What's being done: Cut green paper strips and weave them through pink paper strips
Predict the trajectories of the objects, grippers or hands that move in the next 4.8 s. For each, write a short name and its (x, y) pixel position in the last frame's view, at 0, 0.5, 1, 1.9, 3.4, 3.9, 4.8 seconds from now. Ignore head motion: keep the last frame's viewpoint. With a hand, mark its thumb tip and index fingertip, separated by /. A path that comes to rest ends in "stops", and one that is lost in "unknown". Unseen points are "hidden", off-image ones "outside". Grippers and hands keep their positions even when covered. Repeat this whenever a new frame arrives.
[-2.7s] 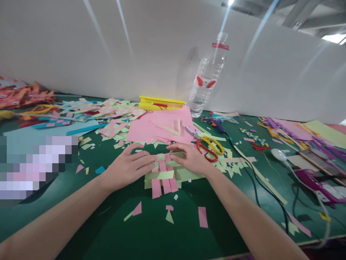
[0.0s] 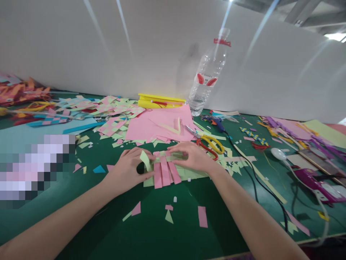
light green paper strip: (145, 160) (156, 163) (156, 167) (157, 159) (153, 161) (147, 164) (147, 163)
left hand: (156, 172)/(154, 162) (156, 175)/(155, 162) (155, 176)/(150, 173) (157, 171)/(148, 170) (155, 168)/(152, 164) (154, 171)/(152, 166) (147, 164)/(149, 149)
right hand: (173, 162)/(167, 154) (168, 173)/(162, 152) (172, 164)/(161, 154) (166, 167)/(160, 151) (157, 186)/(156, 170) (156, 171)/(154, 168) (157, 158)/(158, 167)

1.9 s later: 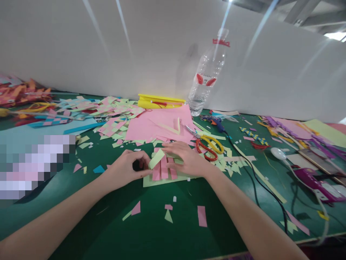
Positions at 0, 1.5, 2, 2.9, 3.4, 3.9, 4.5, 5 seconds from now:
light green paper strip: (156, 159) (153, 161) (147, 164) (147, 163) (169, 175) (170, 170) (172, 174) (172, 174)
left hand: (156, 171)/(148, 170) (155, 167)/(152, 164) (154, 171)/(151, 166) (147, 163)/(148, 149) (155, 179)/(155, 180) (151, 168)/(147, 175) (157, 182)/(166, 178) (157, 182)/(166, 178)
right hand: (166, 167)/(159, 151) (156, 186)/(155, 170) (156, 171)/(153, 168) (156, 158)/(158, 167) (159, 155)/(161, 167) (168, 149)/(161, 159) (173, 169)/(173, 166) (175, 175)/(172, 170)

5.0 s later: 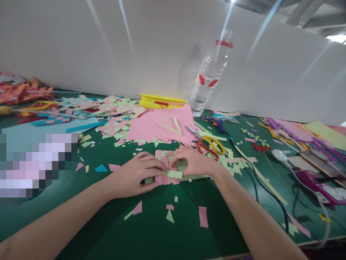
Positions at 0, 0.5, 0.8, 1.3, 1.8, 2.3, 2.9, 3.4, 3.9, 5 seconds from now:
light green paper strip: (174, 174) (174, 172) (174, 175) (170, 173) (168, 172) (168, 171) (168, 170) (181, 172) stops
left hand: (159, 181)/(168, 178) (160, 182)/(168, 177) (160, 182)/(167, 179) (159, 180)/(168, 176) (161, 175)/(165, 155) (162, 179)/(167, 157) (162, 181)/(167, 158) (166, 195)/(179, 170) (166, 207)/(182, 181) (165, 207)/(180, 184)
right hand: (177, 176)/(174, 171) (171, 167)/(172, 169) (171, 160)/(173, 166) (173, 154)/(176, 158) (181, 180)/(182, 172) (182, 176)/(183, 174) (184, 171)/(184, 170) (184, 168)/(185, 170) (185, 167)/(185, 170) (182, 171)/(183, 171)

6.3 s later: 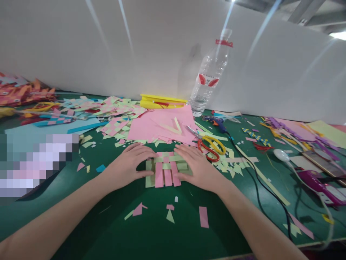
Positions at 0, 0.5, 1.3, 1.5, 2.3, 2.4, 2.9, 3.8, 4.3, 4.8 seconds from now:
left hand: (155, 173)/(157, 158) (157, 172)/(156, 164) (157, 172)/(162, 166) (161, 185)/(173, 168) (161, 191)/(175, 168) (160, 177)/(169, 162) (155, 164)/(156, 162) (158, 165)/(158, 163) (158, 166)/(163, 157) (160, 166)/(163, 160)

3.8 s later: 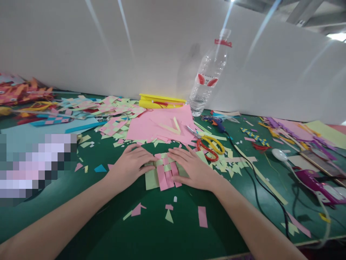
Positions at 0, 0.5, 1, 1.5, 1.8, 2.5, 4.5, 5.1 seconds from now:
pink paper strips woven with green: (167, 172) (167, 172) (169, 174) (171, 174) (171, 172) (172, 171) (156, 156) (160, 162)
light green paper strip: (168, 168) (168, 169) (169, 170) (170, 169) (171, 168) (172, 167) (162, 160) (166, 167)
left hand: (156, 165)/(157, 162) (157, 166)/(162, 157) (159, 166)/(162, 160) (153, 166)/(155, 170) (152, 164)/(159, 166) (155, 165)/(163, 160) (156, 153)/(156, 160) (155, 166)/(160, 162)
right hand: (172, 180)/(166, 156) (169, 182)/(164, 157) (169, 183)/(163, 158) (178, 166)/(176, 166) (178, 166)/(175, 168) (179, 165)/(176, 168) (168, 156)/(170, 156) (175, 150)/(174, 146)

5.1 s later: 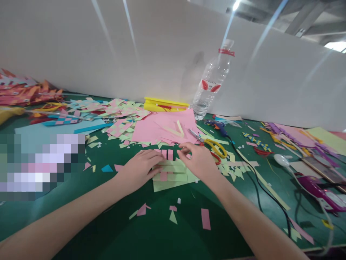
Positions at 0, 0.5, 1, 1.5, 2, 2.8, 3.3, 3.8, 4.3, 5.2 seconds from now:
pink paper strips woven with green: (165, 164) (165, 165) (164, 165) (162, 164) (159, 167) (160, 166) (160, 167) stops
light green paper strip: (171, 168) (172, 166) (172, 168) (171, 163) (160, 160) (150, 164) (144, 170) (142, 174) stops
left hand: (161, 167)/(165, 163) (167, 169)/(167, 161) (165, 172)/(168, 165) (161, 164)/(160, 167) (156, 163)/(158, 161) (149, 165)/(146, 168) (143, 169)/(136, 175) (136, 172)/(130, 178) (136, 172)/(131, 178) (143, 171)/(135, 178)
right hand: (179, 152)/(178, 149) (181, 148)/(176, 147) (182, 148)/(178, 148) (183, 148)/(179, 147) (179, 152)/(173, 150) (164, 176)/(157, 158) (162, 176)/(156, 156) (157, 184)/(154, 157) (152, 184)/(150, 154) (151, 183)/(148, 159)

